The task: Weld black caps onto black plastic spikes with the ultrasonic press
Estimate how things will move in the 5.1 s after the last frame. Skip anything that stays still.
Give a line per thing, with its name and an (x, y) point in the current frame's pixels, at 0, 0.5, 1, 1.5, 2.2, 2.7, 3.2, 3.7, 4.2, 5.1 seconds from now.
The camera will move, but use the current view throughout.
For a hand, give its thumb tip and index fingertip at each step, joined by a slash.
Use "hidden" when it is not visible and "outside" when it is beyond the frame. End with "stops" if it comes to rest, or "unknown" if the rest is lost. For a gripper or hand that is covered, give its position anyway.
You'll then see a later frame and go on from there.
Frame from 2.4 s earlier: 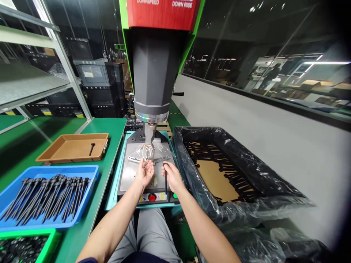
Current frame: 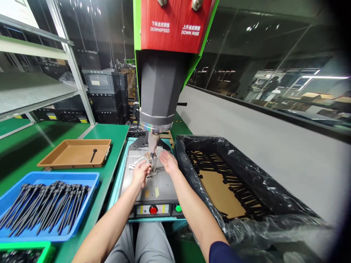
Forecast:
left hand: (150, 164)/(146, 161) (144, 161)/(140, 162) (143, 161)/(141, 163) (144, 163)/(141, 165) (139, 171)/(141, 173) (127, 203)/(119, 194) (125, 207)/(118, 194) (125, 207)/(119, 195) (151, 178)/(152, 177) unknown
right hand: (166, 151)/(164, 151) (161, 152)/(159, 152) (165, 153)/(160, 155) (164, 157)/(162, 157) (172, 165)/(168, 167) (182, 202)/(186, 195) (181, 207)/(188, 196) (180, 208)/(188, 196) (180, 208)/(188, 197) (183, 204)/(187, 197)

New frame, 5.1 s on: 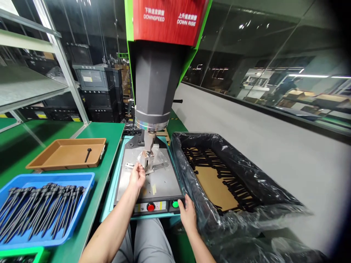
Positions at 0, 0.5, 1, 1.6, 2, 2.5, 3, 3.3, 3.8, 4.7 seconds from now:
black plastic spike with cap: (148, 158) (148, 158) (148, 155) (151, 167) (151, 178) (149, 183) (145, 184) (136, 190) (66, 177) (57, 212)
clear plastic film: (141, 159) (137, 160) (131, 157) (134, 161) (142, 161) (149, 158) stops
right hand: (179, 200)/(183, 192) (143, 164)/(142, 158) (146, 153)/(145, 151) (151, 163)/(151, 159) (152, 175)/(153, 170) (149, 179)/(150, 174) (142, 188)/(141, 187) (132, 194)/(136, 192) (134, 201)/(136, 199) (158, 213)/(158, 212)

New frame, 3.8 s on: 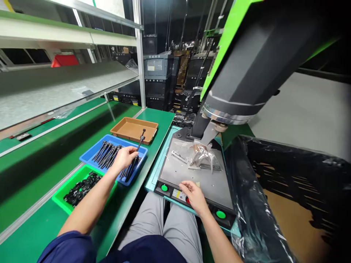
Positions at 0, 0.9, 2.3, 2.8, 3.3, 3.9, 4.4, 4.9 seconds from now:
black plastic spike with cap: (140, 143) (128, 164) hidden hidden hidden hidden hidden hidden
black plastic spike: hidden hidden hidden outside outside (195, 208) (192, 206) (193, 205)
small black cap: hidden hidden hidden hidden (180, 207) (191, 202) stops
left hand: (138, 154)/(138, 153) (129, 170)/(128, 168) unknown
right hand: (180, 184)/(181, 184) (204, 208)/(202, 208) unknown

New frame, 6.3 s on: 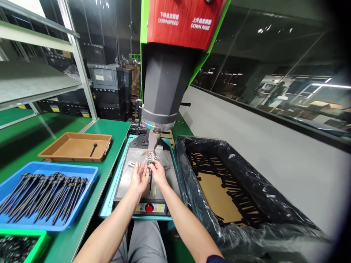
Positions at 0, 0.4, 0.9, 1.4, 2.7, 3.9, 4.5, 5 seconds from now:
clear plastic film: (149, 157) (145, 159) (140, 158) (138, 158) (146, 156) (149, 155) (151, 156) (153, 156)
black plastic spike: (151, 174) (151, 164) (151, 158) stops
small black cap: (152, 162) (155, 158) (153, 154) stops
left hand: (137, 163)/(140, 163) (142, 163)/(141, 162) (143, 155)/(141, 155) (142, 155)/(140, 155) (146, 159)/(141, 156) unknown
right hand: (151, 165)/(150, 161) (153, 160)/(155, 156) (150, 156)/(152, 152) (152, 153)/(151, 149) (164, 151)/(160, 152) (169, 151)/(167, 150) (170, 156)/(168, 155) (172, 158)/(169, 157)

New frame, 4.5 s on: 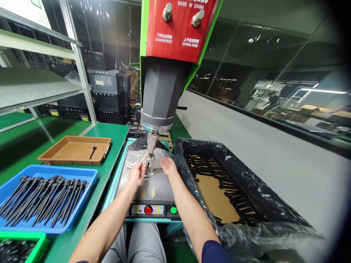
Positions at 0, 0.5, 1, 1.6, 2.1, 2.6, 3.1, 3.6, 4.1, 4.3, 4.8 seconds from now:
clear plastic film: (150, 158) (152, 158) (153, 158) (153, 158) (153, 158) (153, 158) (153, 158) (153, 158) (146, 162) (138, 164) (139, 164)
left hand: (142, 162)/(141, 162) (140, 163)/(141, 164) (123, 202)/(118, 194) (120, 206)/(118, 194) (120, 206)/(117, 194) (128, 191)/(125, 185) (135, 165)/(134, 165) (123, 168)/(122, 167) (126, 168)/(124, 165) (126, 166)/(125, 162) (130, 164)/(128, 160)
right hand: (168, 158)/(166, 157) (170, 160)/(167, 159) (181, 200)/(185, 196) (175, 210)/(182, 198) (175, 210)/(183, 198) (175, 210)/(183, 198) (175, 211)/(183, 200) (175, 210)/(183, 200) (152, 176)/(151, 171) (149, 160)/(150, 154) (152, 154)/(151, 154)

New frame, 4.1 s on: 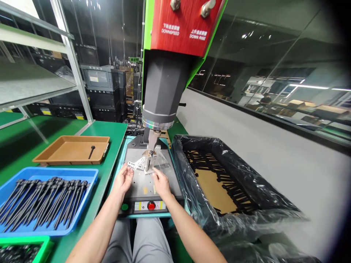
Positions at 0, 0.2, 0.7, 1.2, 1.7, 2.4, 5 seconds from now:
clear plastic film: (147, 159) (140, 162) (141, 161) (145, 162) (143, 165) (147, 161) (147, 161)
black plastic spike: (150, 159) (151, 156) (151, 156) (156, 158) (162, 192) (143, 192) hidden
small black cap: (151, 153) (152, 153) (155, 154) (158, 155) (163, 179) (144, 188) hidden
left hand: (128, 167)/(126, 163) (128, 164)/(126, 160) (132, 162)/(130, 158) (135, 167)/(133, 161) (135, 179)/(132, 175) (141, 202)/(142, 200) unknown
right hand: (155, 173)/(152, 168) (151, 157)/(150, 152) (153, 152)/(152, 151) (157, 160)/(157, 155) (162, 174)/(160, 174) (141, 196)/(143, 185) unknown

